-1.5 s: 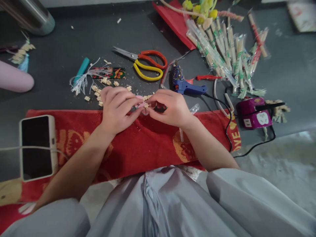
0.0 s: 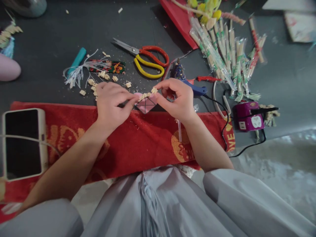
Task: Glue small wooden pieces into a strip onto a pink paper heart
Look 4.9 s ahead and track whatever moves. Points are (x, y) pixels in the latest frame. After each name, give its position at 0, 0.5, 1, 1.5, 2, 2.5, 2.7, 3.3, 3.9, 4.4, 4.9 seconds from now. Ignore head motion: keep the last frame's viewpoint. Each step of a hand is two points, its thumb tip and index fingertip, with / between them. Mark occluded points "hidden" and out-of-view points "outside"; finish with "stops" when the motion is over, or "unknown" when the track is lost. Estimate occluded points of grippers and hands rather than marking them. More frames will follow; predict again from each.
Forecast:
small wooden piece: (154, 90) (160, 86) (193, 67) (181, 75) (152, 95) stops
left hand: (138, 96)/(137, 100) (102, 72)/(104, 74) (98, 75)/(98, 78) (102, 86)/(99, 67) (132, 97)/(133, 87) (136, 98)/(136, 99) stops
right hand: (151, 93)/(151, 91) (157, 87)/(157, 87) (190, 66)/(189, 68) (178, 76)/(178, 77) (154, 99)/(152, 97) (153, 102)/(152, 101) (151, 102)/(150, 102) (154, 101)/(154, 103) (154, 100)/(153, 102) (154, 100)/(154, 103) (155, 102)/(152, 98)

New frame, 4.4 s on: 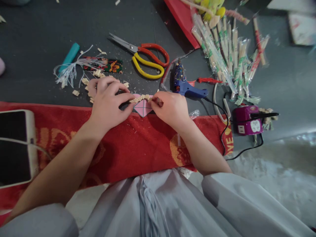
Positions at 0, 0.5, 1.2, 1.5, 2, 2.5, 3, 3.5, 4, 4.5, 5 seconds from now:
left hand: (135, 101)/(137, 100) (135, 101)/(137, 100) (135, 101)/(135, 97) (134, 101)/(133, 97) (131, 100)/(130, 98) stops
right hand: (153, 102)/(152, 104) (153, 103)/(150, 99) (151, 104)/(150, 100) (153, 104)/(152, 100) (154, 103)/(150, 99) (150, 112)/(138, 106) (150, 114)/(137, 103) (150, 114)/(136, 104) (151, 111)/(139, 98) (156, 107)/(148, 95) (159, 105)/(152, 97)

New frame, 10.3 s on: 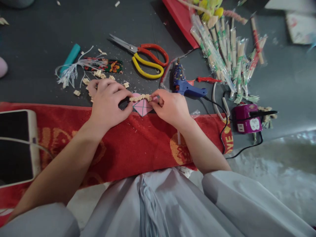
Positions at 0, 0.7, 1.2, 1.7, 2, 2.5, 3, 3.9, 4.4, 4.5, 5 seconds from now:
right hand: (154, 102)/(150, 99) (153, 103)/(150, 100) (154, 102)/(150, 100) (152, 103)/(150, 100) (152, 103)/(149, 101) (152, 103)/(149, 101) (153, 104)/(149, 101) (151, 103)/(151, 102) (148, 106)/(149, 102) (149, 105)/(150, 103) (151, 103)/(151, 102)

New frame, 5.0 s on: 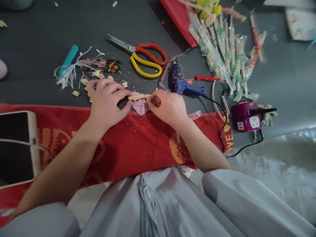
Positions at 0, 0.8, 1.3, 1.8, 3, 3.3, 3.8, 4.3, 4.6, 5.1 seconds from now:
left hand: (130, 98)/(132, 98) (130, 98)/(133, 97) (131, 97)/(132, 97) (130, 101)/(133, 98) (110, 100)/(116, 104) (110, 101)/(113, 106) stops
right hand: (150, 102)/(150, 102) (149, 103)/(149, 101) (149, 104)/(148, 101) (149, 104)/(148, 101) (149, 123)/(137, 108) (148, 125)/(134, 108) (147, 121)/(134, 103) (149, 117)/(140, 98) (151, 115)/(145, 96) (156, 116)/(151, 97)

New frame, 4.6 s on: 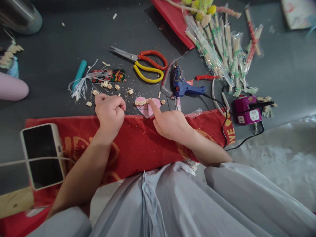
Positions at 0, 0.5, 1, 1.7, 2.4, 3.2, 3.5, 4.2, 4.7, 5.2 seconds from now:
small wooden piece: (163, 102) (163, 102) (163, 102) (163, 102) (155, 104) stops
left hand: (120, 108)/(122, 113) (120, 108)/(122, 113) (119, 108)/(123, 112) (119, 107)/(123, 111) (123, 105)/(127, 109) (135, 106)/(136, 102) stops
right hand: (157, 117)/(150, 99) (161, 117)/(155, 99) (160, 122)/(154, 106) (158, 122)/(152, 106) (156, 107)/(159, 102) (156, 106)/(157, 103) (156, 106)/(157, 103) (155, 106)/(157, 103) (156, 105)/(157, 103) (153, 107)/(155, 100)

